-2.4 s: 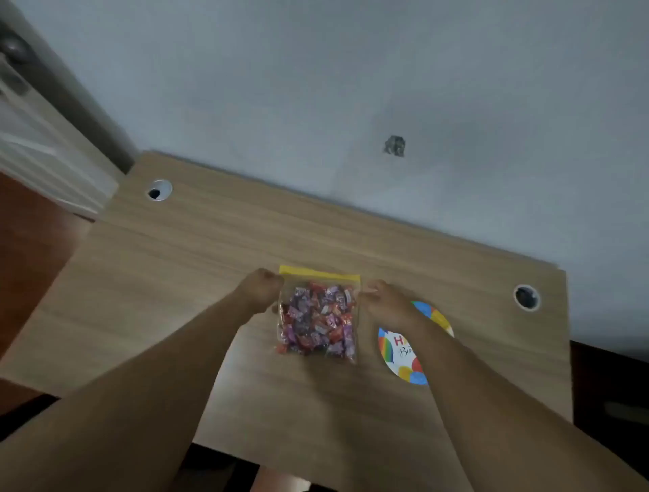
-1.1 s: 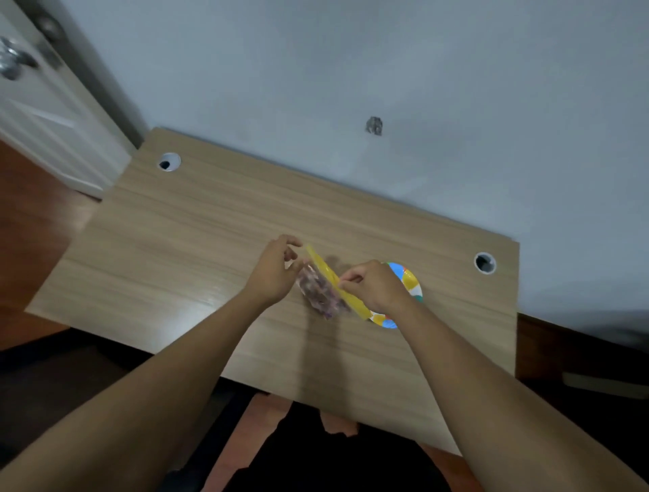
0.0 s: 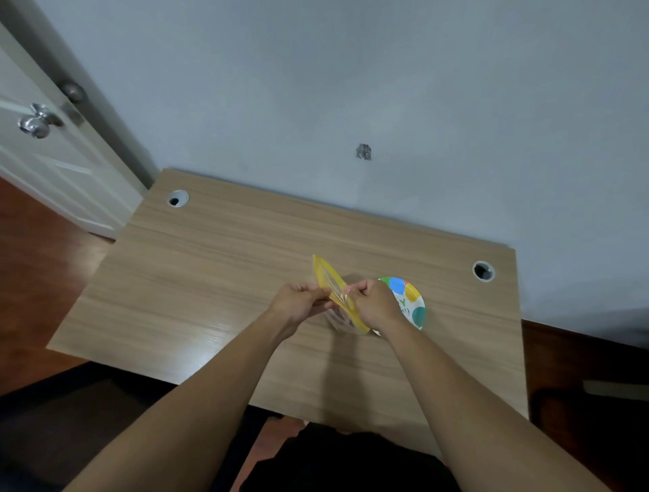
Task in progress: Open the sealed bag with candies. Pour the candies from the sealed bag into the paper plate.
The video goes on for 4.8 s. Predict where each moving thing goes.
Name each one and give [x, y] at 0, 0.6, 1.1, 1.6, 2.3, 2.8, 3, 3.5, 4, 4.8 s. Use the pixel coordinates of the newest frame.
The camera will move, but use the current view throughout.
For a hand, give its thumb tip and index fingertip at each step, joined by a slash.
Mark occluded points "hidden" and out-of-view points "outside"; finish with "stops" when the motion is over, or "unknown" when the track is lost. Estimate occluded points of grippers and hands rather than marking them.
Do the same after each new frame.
clear zip bag with yellow seal: [341, 299] [329, 275] [337, 290] [351, 293] [399, 303] [400, 338] [397, 344] stops
pile of wrapped candies: [341, 315] [333, 307] [338, 291] [348, 302] [396, 327] [397, 353] [394, 360] [396, 355] [396, 346] [400, 299]
left hand: [327, 293]/[330, 298] [323, 280]/[327, 285] [305, 304]/[309, 310] [326, 301]/[332, 291] [377, 278]/[385, 295] [385, 306]/[390, 320] [385, 313]/[384, 326] [383, 315]/[381, 330] [390, 319]/[382, 335] [383, 332]/[383, 336]
right hand: [347, 288]/[347, 293] [348, 279]/[355, 276] [364, 265]/[367, 267] [360, 260]/[367, 265] [433, 282]/[405, 290] [410, 320]/[404, 325] [408, 325]/[402, 326] [412, 332]/[411, 333] [410, 330]/[414, 343] [408, 338]/[411, 345]

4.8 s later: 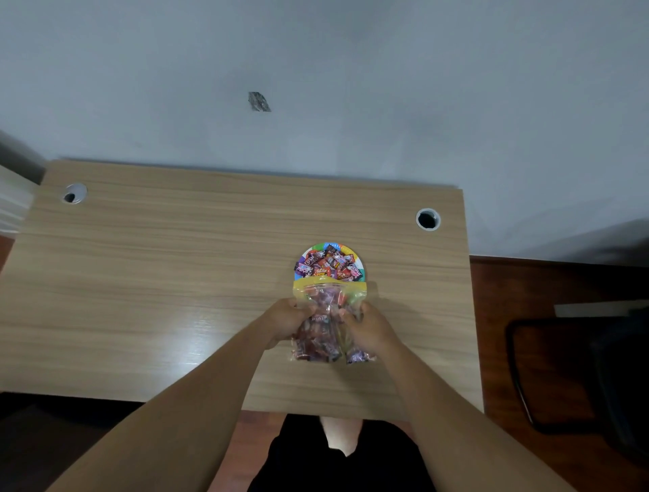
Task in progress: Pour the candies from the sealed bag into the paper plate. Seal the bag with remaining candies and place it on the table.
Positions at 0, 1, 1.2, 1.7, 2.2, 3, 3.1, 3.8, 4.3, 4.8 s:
clear zip bag with yellow seal: [331, 321] [330, 324] [331, 323] [327, 304] [302, 261] [254, 231] [251, 230] [241, 217] [232, 205] [232, 211]
left hand: [314, 307]/[317, 310] [315, 311]/[314, 314] [315, 311]/[315, 313] [295, 281]/[302, 286] [250, 232]/[256, 234] [236, 188]/[236, 189] [229, 185]/[223, 185] [219, 167]/[216, 174] [208, 169]/[209, 169] [208, 169]/[212, 169]
right hand: [342, 309]/[348, 314] [345, 320]/[351, 324] [347, 318]/[354, 323] [347, 290]/[354, 315] [334, 263]/[335, 260] [248, 198]/[264, 206] [243, 193]/[259, 202] [221, 174]/[235, 183] [222, 174]/[231, 180] [220, 177]/[230, 176]

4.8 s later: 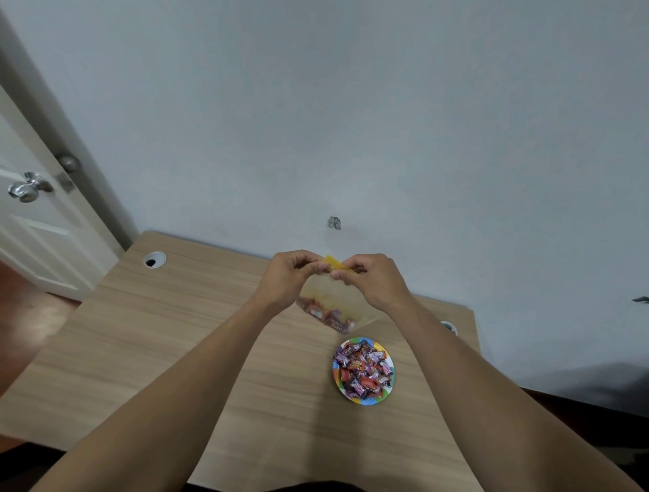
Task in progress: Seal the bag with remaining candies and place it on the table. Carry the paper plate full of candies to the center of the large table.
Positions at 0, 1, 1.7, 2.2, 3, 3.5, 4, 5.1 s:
clear zip bag with yellow seal: [333, 298] [331, 306] [324, 294] [302, 278] [285, 289] [273, 325] [270, 341] [271, 330]
left hand: [323, 267]/[325, 267] [315, 275]/[318, 279] [309, 255]/[306, 262] [269, 240]/[270, 246] [240, 255]/[240, 259] [227, 301]/[228, 305] [215, 306]/[222, 303] [332, 351]/[335, 347]
right hand: [332, 274]/[336, 274] [327, 279]/[332, 284] [320, 265]/[328, 274] [316, 265]/[322, 272] [316, 290]/[331, 297] [304, 324]/[311, 325] [313, 334]/[311, 335] [400, 383]/[397, 383]

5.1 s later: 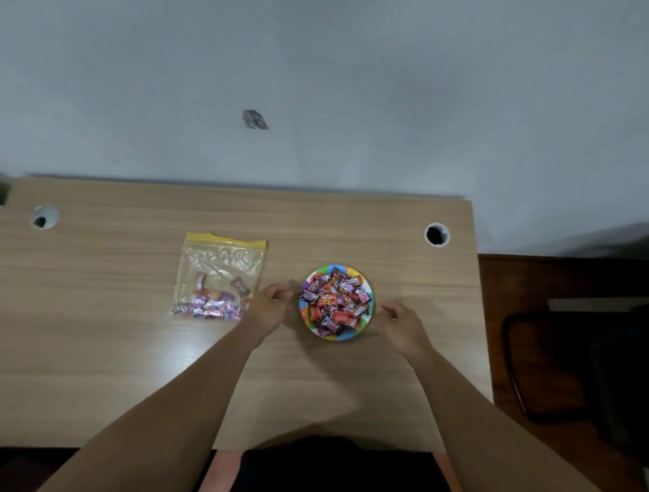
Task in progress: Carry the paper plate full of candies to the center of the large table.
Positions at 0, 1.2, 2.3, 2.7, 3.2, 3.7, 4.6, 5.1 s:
colorful birthday paper plate: [337, 302] [348, 311] [483, 430] outside outside outside outside outside
pile of wrapped candies: [336, 302] [348, 310] [483, 428] outside outside outside outside outside
left hand: [293, 293]/[297, 287] [312, 305]/[312, 305] [449, 398]/[449, 399] outside outside outside outside outside
right hand: [378, 313]/[377, 310] [385, 317]/[382, 319] [536, 459]/[527, 454] outside outside outside outside outside

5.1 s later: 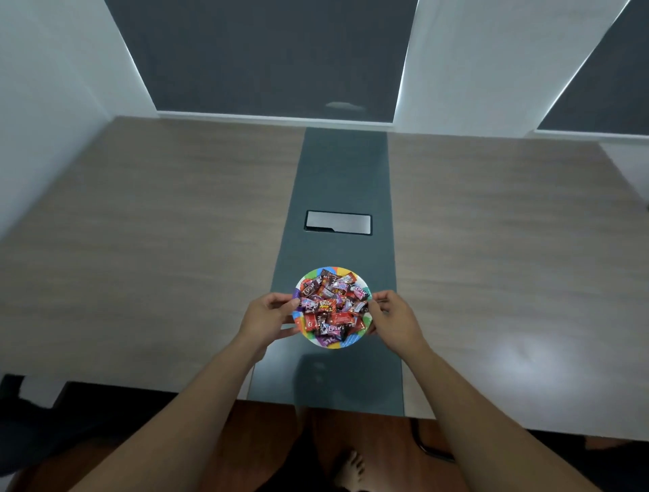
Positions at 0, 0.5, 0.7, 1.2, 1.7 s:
colorful birthday paper plate: [333, 307] [336, 240] [337, 225] [339, 220] [339, 220]
pile of wrapped candies: [333, 306] [336, 239] [337, 225] stops
left hand: [297, 300]/[296, 304] [308, 231]/[308, 235] [314, 216]/[312, 220] [315, 215]/[316, 216] [317, 217]/[318, 217]
right hand: [371, 302]/[372, 305] [366, 238]/[366, 240] [365, 227]/[366, 228] [363, 221]/[363, 224] [362, 221]/[361, 221]

